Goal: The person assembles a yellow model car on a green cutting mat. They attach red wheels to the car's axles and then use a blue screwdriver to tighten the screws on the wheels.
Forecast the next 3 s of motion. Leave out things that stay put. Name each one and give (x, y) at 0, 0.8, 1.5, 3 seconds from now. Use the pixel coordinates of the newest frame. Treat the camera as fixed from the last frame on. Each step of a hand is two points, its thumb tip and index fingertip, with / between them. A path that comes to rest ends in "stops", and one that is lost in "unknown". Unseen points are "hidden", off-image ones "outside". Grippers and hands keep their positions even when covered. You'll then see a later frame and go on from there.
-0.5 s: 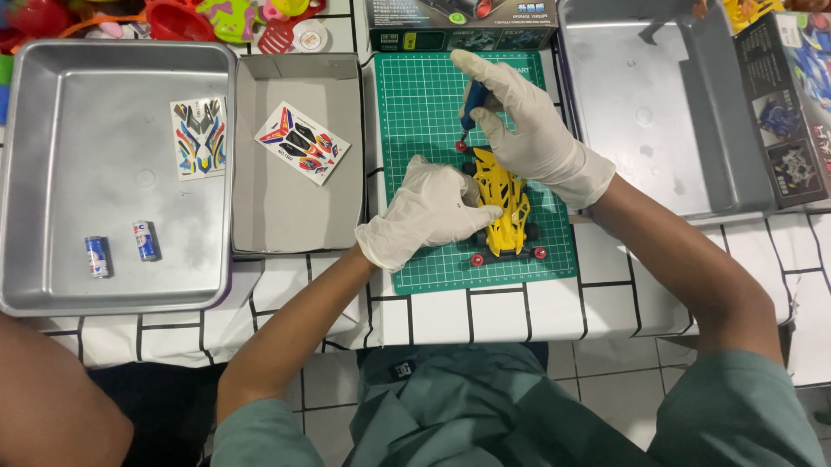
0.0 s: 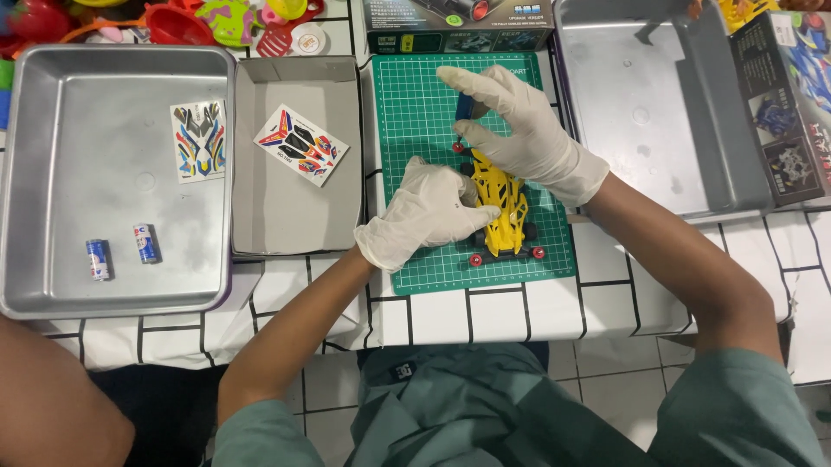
blue screwdriver: (465, 108) (543, 159) (183, 183) (144, 275)
yellow model car: (500, 205) (498, 203) (498, 203) (482, 215)
gray cardboard box tray: (297, 156) (297, 156) (297, 156) (437, 228)
left hand: (499, 208)/(463, 218) (502, 191)/(478, 168) (205, 207)/(185, 208) (320, 265)/(312, 184)
right hand: (464, 118)/(448, 78) (530, 165)/(535, 155) (500, 212)/(541, 150) (499, 271)/(520, 109)

